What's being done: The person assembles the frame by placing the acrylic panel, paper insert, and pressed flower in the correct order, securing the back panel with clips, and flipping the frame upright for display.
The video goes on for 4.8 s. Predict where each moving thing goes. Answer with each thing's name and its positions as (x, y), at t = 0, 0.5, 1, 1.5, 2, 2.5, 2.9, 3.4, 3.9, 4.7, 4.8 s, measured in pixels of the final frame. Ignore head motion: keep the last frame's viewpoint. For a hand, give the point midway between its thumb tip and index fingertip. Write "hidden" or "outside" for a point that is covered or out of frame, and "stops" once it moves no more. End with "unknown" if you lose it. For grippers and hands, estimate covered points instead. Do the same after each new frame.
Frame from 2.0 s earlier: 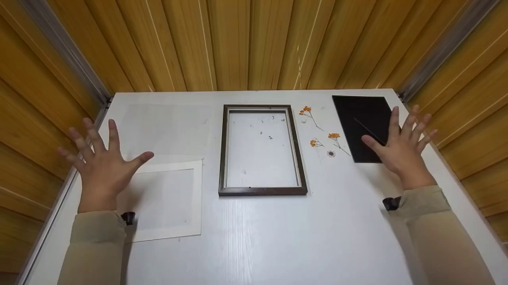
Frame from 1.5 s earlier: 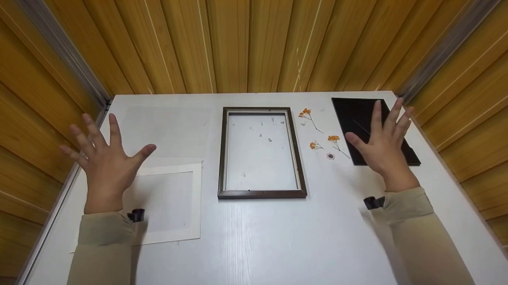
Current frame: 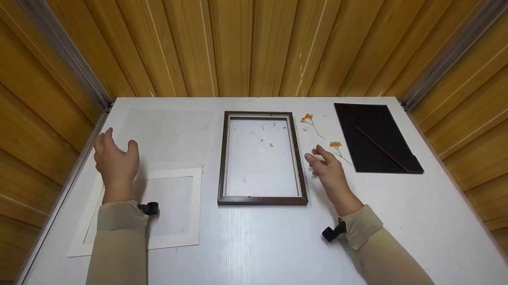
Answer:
clear acrylic panel: (163, 136) (163, 136) (163, 136) (163, 136) (162, 136) (161, 134) (161, 135) (158, 133) (157, 118) (212, 126) (217, 128)
left hand: (123, 136) (119, 139) (133, 151) (132, 150) (124, 143) (120, 142) (120, 136) (122, 136) (119, 122) (163, 122) (170, 123)
right hand: (316, 153) (303, 166) stops

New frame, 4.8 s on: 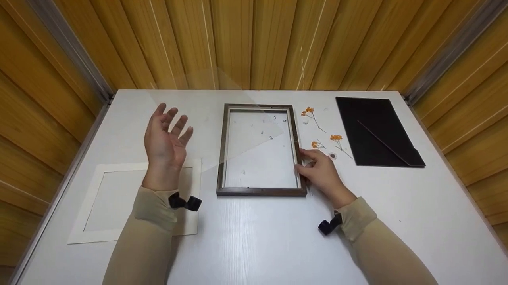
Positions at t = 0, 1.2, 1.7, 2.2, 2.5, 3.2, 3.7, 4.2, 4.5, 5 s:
clear acrylic panel: (216, 117) (256, 143) (256, 143) (256, 144) (257, 144) stops
left hand: (169, 112) (218, 130) (223, 135) (223, 135) (221, 135) (225, 137) (235, 143) (235, 148) (236, 151) (236, 152)

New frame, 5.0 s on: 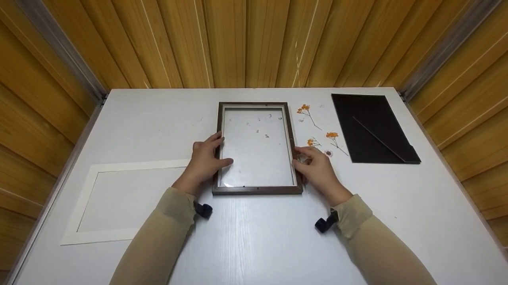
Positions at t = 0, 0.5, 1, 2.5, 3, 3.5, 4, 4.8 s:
white paper mat insert: (136, 198) (136, 198) (136, 198) (136, 198) (136, 198) (135, 199) (137, 196) (142, 169)
left hand: (232, 151) (234, 151) (230, 136) (146, 126) (111, 149) (97, 174) (90, 171) (79, 151)

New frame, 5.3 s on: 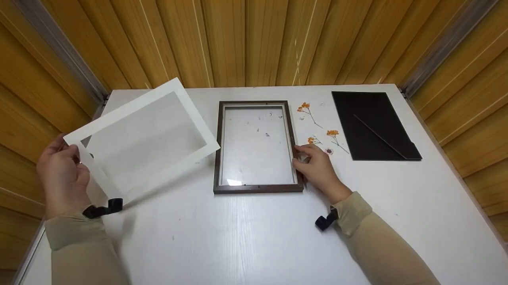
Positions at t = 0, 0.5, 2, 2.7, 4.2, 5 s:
white paper mat insert: (143, 139) (154, 103) (246, 132) (249, 135) (256, 142) (257, 143)
left hand: (77, 139) (96, 133) (206, 156) (209, 158) (225, 171) (224, 169)

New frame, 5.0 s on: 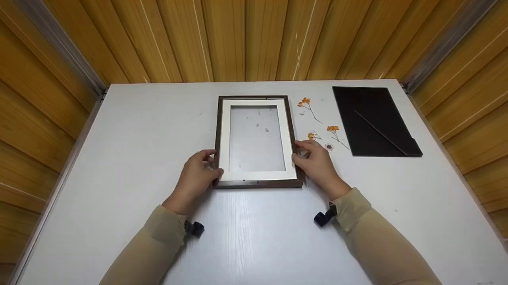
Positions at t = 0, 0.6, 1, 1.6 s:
right hand: (298, 151) (341, 135) (350, 145) unknown

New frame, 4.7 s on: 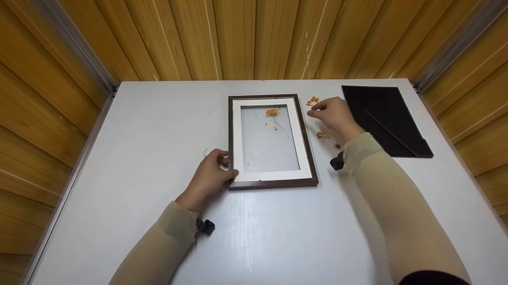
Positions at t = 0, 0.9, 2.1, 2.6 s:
right hand: (314, 115) (334, 123) (325, 120) unknown

